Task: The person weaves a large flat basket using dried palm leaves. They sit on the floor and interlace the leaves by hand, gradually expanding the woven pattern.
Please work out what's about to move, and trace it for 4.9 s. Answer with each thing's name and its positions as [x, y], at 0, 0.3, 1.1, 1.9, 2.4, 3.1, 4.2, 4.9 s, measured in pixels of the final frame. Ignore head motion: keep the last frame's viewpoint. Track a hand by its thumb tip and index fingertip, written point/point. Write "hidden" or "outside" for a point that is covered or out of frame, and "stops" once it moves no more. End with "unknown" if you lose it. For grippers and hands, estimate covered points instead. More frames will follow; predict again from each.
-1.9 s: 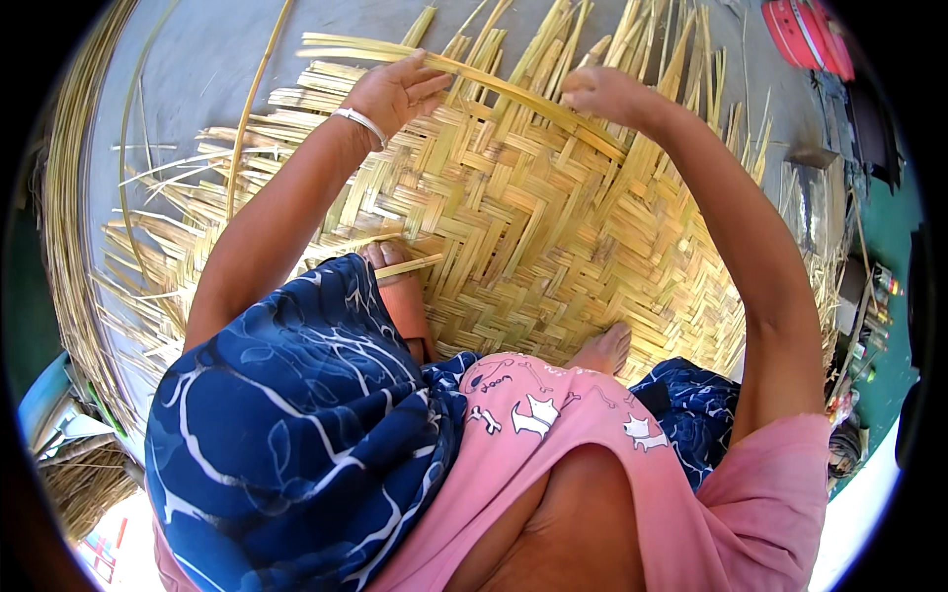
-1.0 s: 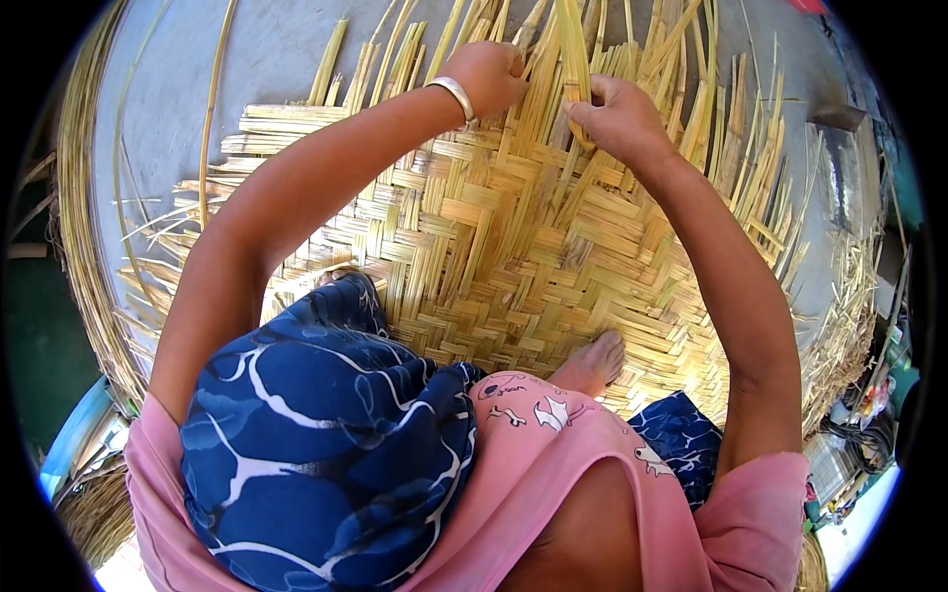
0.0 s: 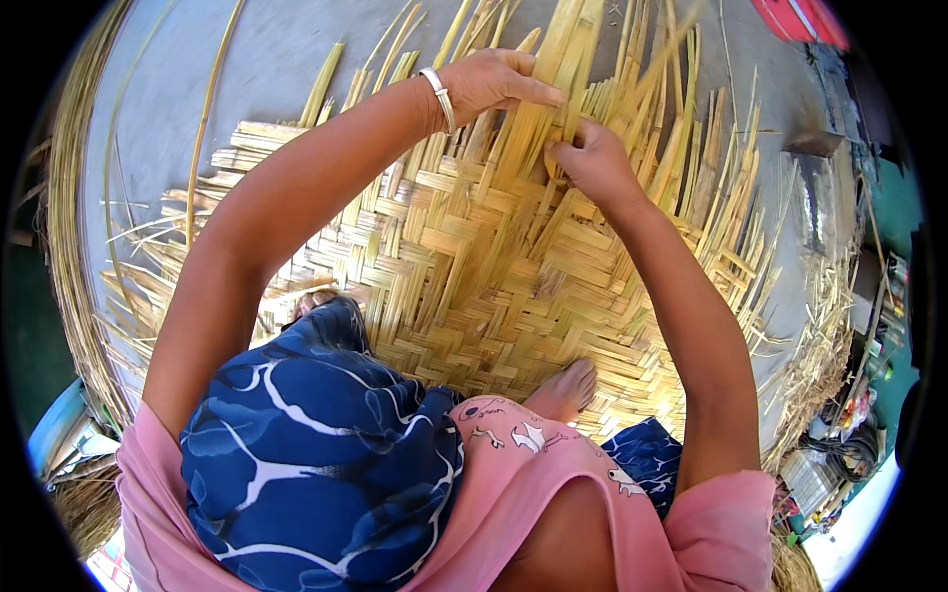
pair of flat yellow palm strips: [649, 71] [487, 91] [428, 128] [412, 123] [394, 119] [424, 141] [477, 60] [503, 74]
left hand: [556, 94]/[555, 90] [495, 75]/[503, 67] [432, 112]/[420, 106] [420, 111]/[404, 105] [430, 104]/[411, 99] [421, 141]/[400, 129] [450, 107]/[440, 89] [472, 113]/[476, 103]
right hand: [554, 146]/[556, 142] [541, 165]/[538, 153] [551, 197]/[536, 173] [551, 190]/[543, 184] [560, 178]/[546, 152] [553, 189]/[541, 174] [483, 133]/[493, 135] [482, 138]/[490, 131]

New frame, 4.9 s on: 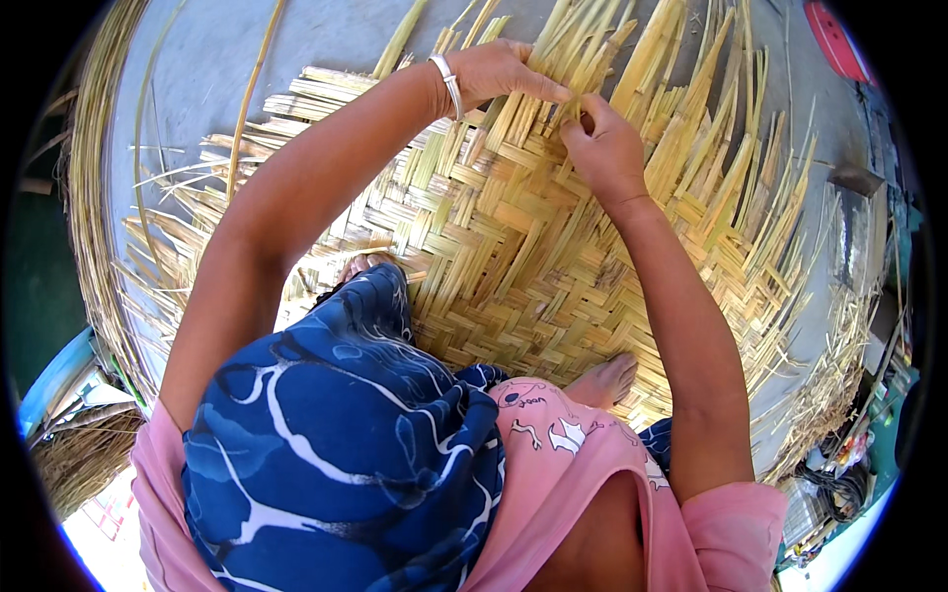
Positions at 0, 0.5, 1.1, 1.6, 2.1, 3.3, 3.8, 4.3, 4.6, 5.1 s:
pair of flat yellow palm strips: [595, 62] [395, 65] [394, 66] [408, 60] [406, 57] [428, 21] [474, 15] [487, 16] [495, 17] [494, 8]
left hand: [565, 95]/[564, 84] [427, 82]/[436, 68] [409, 55]/[419, 55] [407, 41]/[419, 38] [387, 28]/[396, 31] [440, 66]/[457, 47] [478, 81]/[474, 63] [492, 67]/[487, 67] [478, 59]/[480, 64] [478, 60]/[481, 63]
right hand: [567, 121]/[573, 115] [564, 127]/[566, 120] [566, 116]/[567, 112] [565, 120]/[567, 116] [564, 120]/[569, 115] [475, 82]/[491, 86] [485, 86]/[496, 93] [488, 82]/[495, 87] stops

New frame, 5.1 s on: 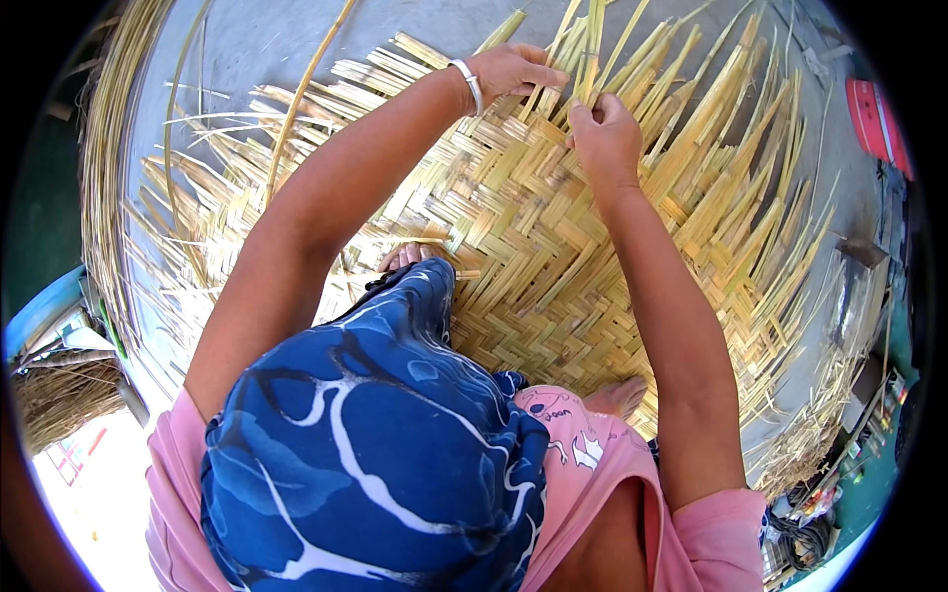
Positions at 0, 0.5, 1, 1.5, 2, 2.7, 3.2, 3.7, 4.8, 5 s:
pair of flat yellow palm strips: [595, 37] [547, 35] [463, 55] [514, 84] [509, 80] [515, 96] [478, 74] stops
long pale split palm strip: [388, 240] [388, 240] [388, 240] [388, 240] [388, 240] [388, 240] [388, 240] [394, 241] [307, 217] [309, 193]
left hand: [565, 79]/[563, 82] [560, 74]/[569, 77] [508, 75]/[514, 67] [520, 73]/[502, 60] [532, 79]/[509, 69] [513, 95]/[493, 79] [470, 141]/[478, 110] [389, 255]/[398, 219] [426, 233]/[425, 218] [457, 216]/[455, 197]
right hand: [577, 102]/[579, 108] [559, 106]/[565, 110] [563, 110]/[563, 105] [604, 173]/[605, 143] [616, 192]/[627, 156] [612, 193]/[623, 161] [576, 198]/[585, 166] [557, 172]/[562, 142] [466, 256]/[466, 240] [479, 226]/[486, 211]

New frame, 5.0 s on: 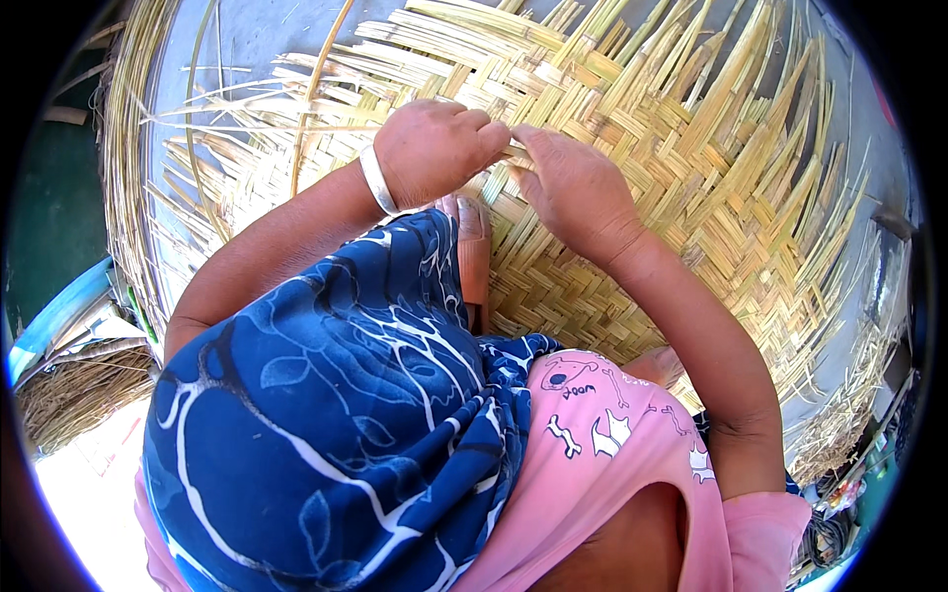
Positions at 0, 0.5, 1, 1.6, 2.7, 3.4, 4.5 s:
long pale split palm strip: [338, 129] [450, 62] [488, 47] [639, 88] [679, 239] [690, 275] [662, 220]
left hand: [496, 160]/[493, 140] [416, 230]/[426, 197] [377, 209]/[373, 165] [350, 150]/[337, 118] [329, 110]/[319, 88] [555, 36]/[560, 25] [576, 311]/[595, 283]
right hand: [520, 167]/[527, 152] [586, 151]/[587, 148] [610, 142]/[608, 142] [769, 235]/[769, 221] [690, 328]/[704, 308] [687, 351]/[709, 339] [806, 386]/[811, 364]

